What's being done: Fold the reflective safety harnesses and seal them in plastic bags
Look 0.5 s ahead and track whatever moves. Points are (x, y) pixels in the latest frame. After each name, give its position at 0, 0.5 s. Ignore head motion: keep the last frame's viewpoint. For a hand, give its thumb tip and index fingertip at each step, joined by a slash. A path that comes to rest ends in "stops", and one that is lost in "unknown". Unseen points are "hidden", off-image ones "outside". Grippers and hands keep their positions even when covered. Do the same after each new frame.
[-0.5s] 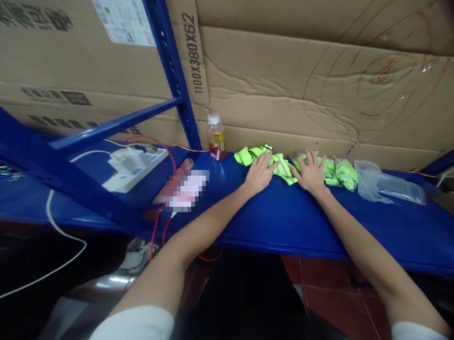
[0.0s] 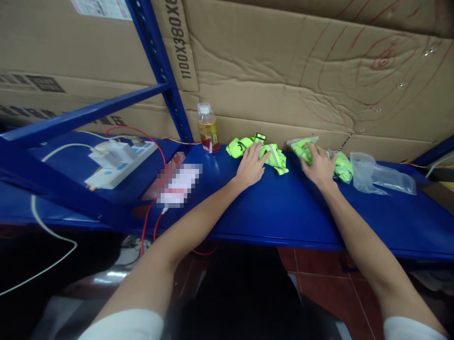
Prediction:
neon green harness in clear plastic bag: (305, 150) (276, 157)
right hand: (302, 157)/(306, 144) (279, 164)/(280, 150)

